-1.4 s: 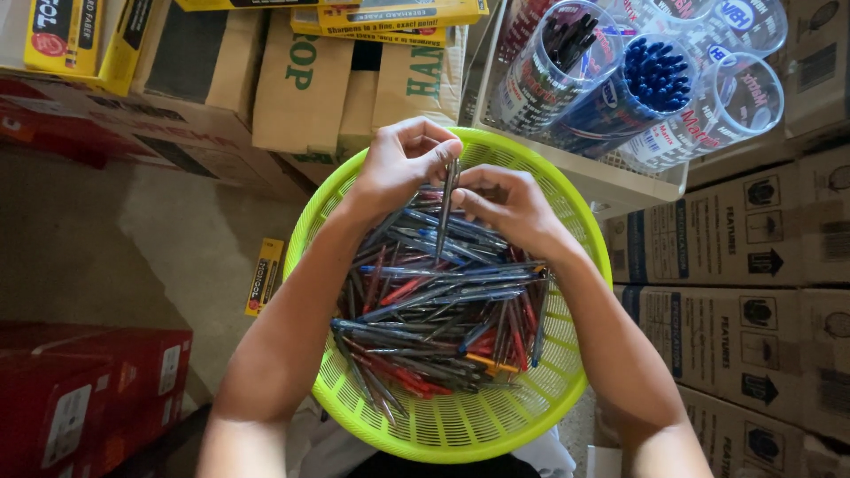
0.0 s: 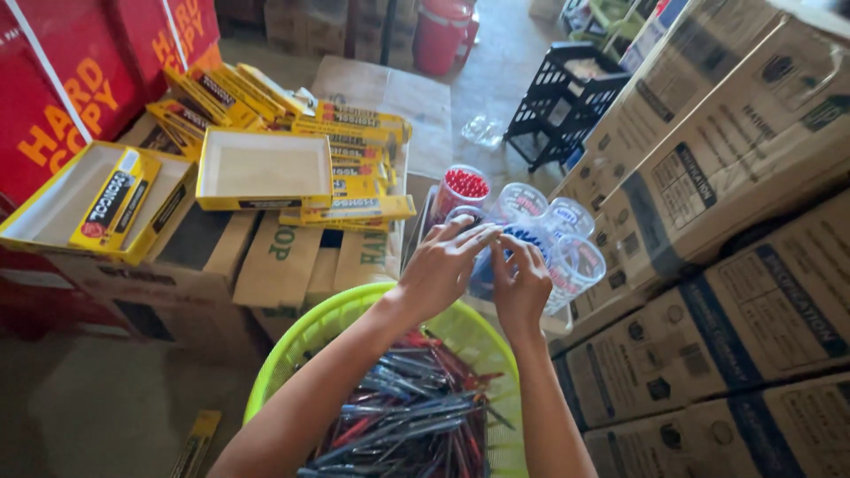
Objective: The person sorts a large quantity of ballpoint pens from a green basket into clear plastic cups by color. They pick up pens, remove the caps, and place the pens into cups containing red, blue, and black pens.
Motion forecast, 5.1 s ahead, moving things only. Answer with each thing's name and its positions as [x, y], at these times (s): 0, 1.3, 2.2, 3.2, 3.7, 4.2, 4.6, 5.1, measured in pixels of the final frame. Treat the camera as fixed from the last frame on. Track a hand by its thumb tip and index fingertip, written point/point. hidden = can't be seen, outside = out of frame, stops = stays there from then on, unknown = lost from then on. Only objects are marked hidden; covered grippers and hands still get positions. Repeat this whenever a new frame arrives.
black ballpoint pen: hidden hidden hidden [413, 313] [435, 305] [448, 301] stops
left hand: [469, 259]/[496, 226] [448, 270]/[469, 245] [385, 339]/[389, 340] [387, 315]/[392, 311] [399, 330]/[409, 320] [408, 328]/[414, 317] [404, 326]/[411, 321] [410, 325]/[409, 322]
right hand: [497, 249]/[502, 238] [474, 252]/[475, 247] [427, 351]/[412, 336] [433, 305]/[433, 302] [441, 298]/[440, 295] [465, 287]/[462, 291] stops

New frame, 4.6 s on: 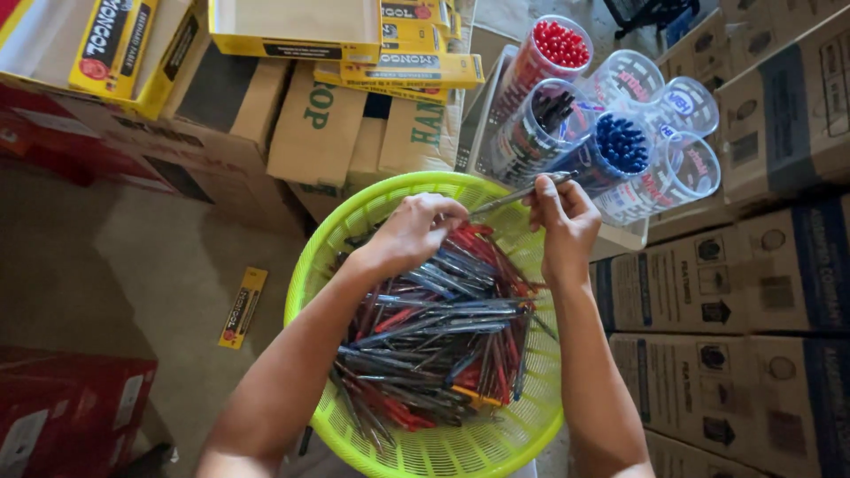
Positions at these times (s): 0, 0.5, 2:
black ballpoint pen: [510, 198] [512, 200] [599, 137]
left hand: [455, 223]/[464, 216] [462, 223]/[460, 217] [537, 152]/[563, 131]
right hand: [542, 178]/[536, 187] [546, 186]/[536, 187] [618, 136]/[627, 129]

